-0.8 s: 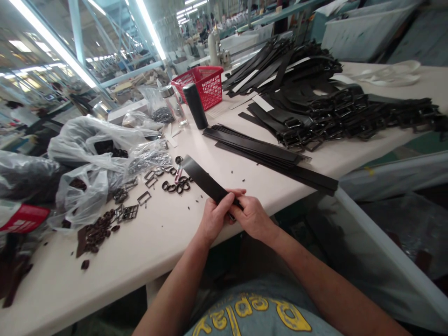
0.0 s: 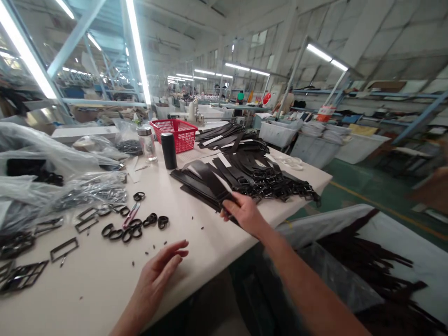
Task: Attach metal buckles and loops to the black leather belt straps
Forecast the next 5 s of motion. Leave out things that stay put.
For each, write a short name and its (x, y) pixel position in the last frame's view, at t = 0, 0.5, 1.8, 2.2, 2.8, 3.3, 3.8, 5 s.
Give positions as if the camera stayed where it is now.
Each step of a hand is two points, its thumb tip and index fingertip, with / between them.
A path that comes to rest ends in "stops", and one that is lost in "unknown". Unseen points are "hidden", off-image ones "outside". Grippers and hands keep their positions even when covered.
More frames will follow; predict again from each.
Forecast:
black leather belt strap: (214, 184) (240, 171) stops
black leather belt strap: hidden hidden (189, 290) (162, 315) (158, 316) (164, 326) (193, 268) (178, 272)
small black belt loop: hidden hidden hidden hidden (123, 237) (123, 237) (123, 237) (155, 257)
left hand: (179, 255)/(186, 245) (185, 258)/(191, 251) (115, 273)/(123, 266) (128, 314)/(149, 293) (144, 324)/(144, 290) (150, 322)/(152, 325) (144, 310)/(143, 312) (155, 252)/(153, 258)
right hand: (222, 201)/(223, 206) (223, 194)/(227, 192) (239, 289)/(247, 293) (162, 326)/(164, 295) (156, 318)/(159, 324) (157, 321)/(161, 332) (188, 267)/(192, 272) (178, 270)/(183, 275)

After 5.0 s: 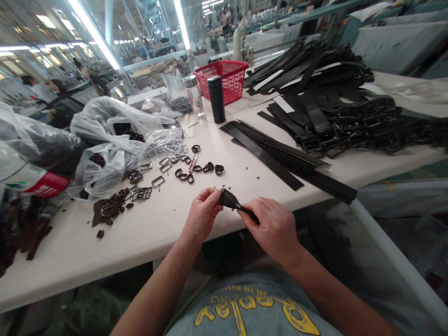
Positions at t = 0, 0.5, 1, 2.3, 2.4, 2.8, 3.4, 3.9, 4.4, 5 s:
black leather belt strap: (242, 208) (240, 221) (244, 215) (240, 219) (242, 217) (248, 207) (245, 209) (245, 208) (244, 209) (235, 215)
rectangular metal buckle: (158, 181) (158, 181) (158, 181) (158, 181) (158, 181) (159, 180) (161, 179) (161, 178) (167, 178) (211, 207)
small black belt loop: (221, 194) (220, 217) (226, 207) (234, 219) (236, 217) (242, 207) (238, 208) (237, 207) (237, 207) (229, 214)
left hand: (220, 190)/(218, 195) (224, 200)/(229, 211) (219, 205)/(229, 194) (233, 230)/(232, 208) (222, 220)/(224, 206) (159, 184)/(163, 184) (157, 188)/(161, 190) (158, 181)/(164, 181) (162, 176)/(162, 179) (207, 203)/(206, 210)
right hand: (241, 207)/(245, 212) (240, 221)/(240, 223) (241, 215)/(242, 219) (240, 219)/(240, 224) (242, 217)/(241, 221) (246, 207)/(246, 210) (243, 208)/(243, 210) (241, 209)/(243, 209) (240, 209)/(241, 210) (235, 216)/(235, 219)

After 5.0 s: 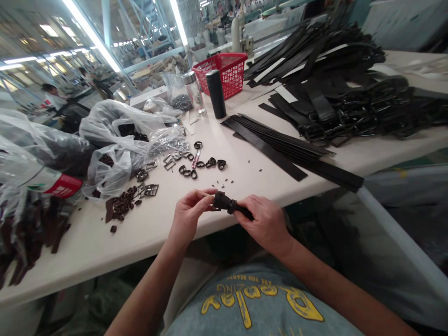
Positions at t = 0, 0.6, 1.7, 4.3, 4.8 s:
black leather belt strap: (238, 207) (237, 211) (230, 204) (334, 165) (221, 185)
rectangular metal buckle: (214, 201) (224, 208) (234, 210) hidden (217, 211)
small black belt loop: (232, 206) hidden hidden hidden (222, 193)
left hand: (210, 196)/(210, 203) (221, 205)/(217, 208) (232, 211)/(230, 212) (230, 271)/(233, 270) (225, 217)/(228, 218)
right hand: (238, 208)/(238, 211) (233, 214)/(233, 210) (237, 216)/(235, 220) unknown

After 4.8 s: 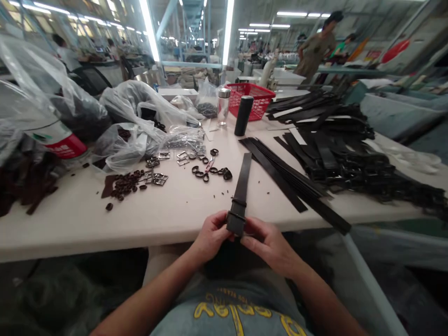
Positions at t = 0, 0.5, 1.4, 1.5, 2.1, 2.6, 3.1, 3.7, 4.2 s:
black leather belt strap: (240, 194) (242, 187) (247, 183) (248, 180) (255, 176) (251, 179) (251, 179) (249, 178) (254, 177)
rectangular metal buckle: (237, 217) (243, 217) hidden hidden (258, 210) (254, 209) (253, 208) (254, 205) (258, 203)
small black belt loop: (239, 202) (243, 199) hidden hidden (256, 183) (251, 183) (250, 186) (248, 188) (255, 182)
small black belt loop: (206, 178) (206, 178) (206, 178) (206, 178) (207, 176) (223, 182) (248, 196) (253, 198) (257, 200)
left hand: (239, 225)/(238, 226) (249, 225)/(246, 228) (260, 208)/(253, 197) (258, 202)/(253, 195) (206, 188)/(213, 186) (223, 181)/(222, 186) (246, 196)/(241, 196) (254, 204)/(248, 197) (254, 206)/(254, 200)
right hand: (243, 233)/(236, 223) (246, 213)/(238, 217) (247, 219)/(245, 215) (249, 218)/(247, 220) (253, 199)/(252, 202) (250, 201)/(250, 205) (248, 203)/(248, 207) (247, 204)/(250, 211) (254, 202)/(252, 203)

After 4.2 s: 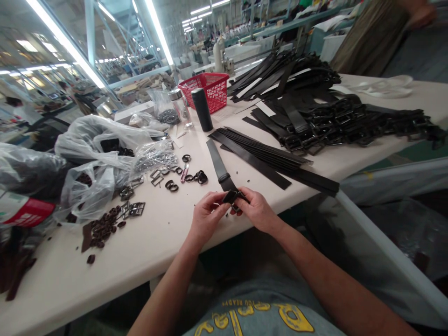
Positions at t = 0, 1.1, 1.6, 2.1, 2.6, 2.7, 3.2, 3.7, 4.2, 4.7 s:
black leather belt strap: (222, 173) (217, 174) (219, 174) (217, 173) (214, 182) (212, 183) (186, 181) (205, 186) (200, 189) (205, 184)
small black belt loop: (225, 178) (223, 183) (224, 182) (224, 182) (223, 193) (222, 194) hidden hidden hidden hidden
left hand: (230, 204)/(230, 196) (229, 201)/(228, 201) (229, 201)/(227, 202) (229, 198)/(228, 199) (207, 183)/(218, 184) (209, 182)/(222, 182) (227, 195)/(233, 192) (229, 195)/(233, 195) (227, 198)/(228, 198) (224, 196)/(234, 191)
right hand: (230, 199)/(230, 201) (229, 197)/(231, 202) (229, 197)/(229, 199) (231, 196)/(230, 201) (231, 203)/(231, 208) (231, 205)/(230, 208) (230, 203)/(225, 203) (230, 204)/(222, 196) (225, 207)/(221, 208) (229, 204)/(224, 203)

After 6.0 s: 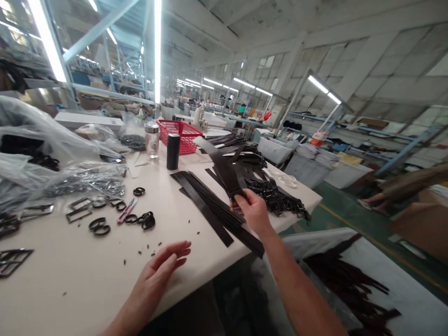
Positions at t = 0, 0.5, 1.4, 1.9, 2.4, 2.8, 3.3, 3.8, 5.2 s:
black leather belt strap: (226, 173) (237, 180) stops
black leather belt strap: (209, 218) (209, 218) (191, 199) (186, 224) (164, 317) (122, 332) (125, 332) (177, 267) (163, 301)
small black belt loop: (102, 230) (102, 230) (102, 230) (102, 230) (102, 230) (102, 230) (102, 230) (102, 230) (138, 298)
left hand: (176, 252)/(186, 247) (181, 256)/(190, 252) (182, 256)/(191, 252) (175, 253)/(183, 232) (96, 303)/(106, 278) outside/(98, 325) outside/(121, 325) (122, 329)/outside (135, 282)/(143, 287)
right hand: (234, 194)/(233, 197) (227, 197)/(227, 197) (196, 206)/(201, 204) (200, 239)/(202, 243) (212, 299)/(211, 293) outside/(120, 313) (129, 326)/(130, 332) (171, 268)/(176, 269) (155, 303)/(157, 307)

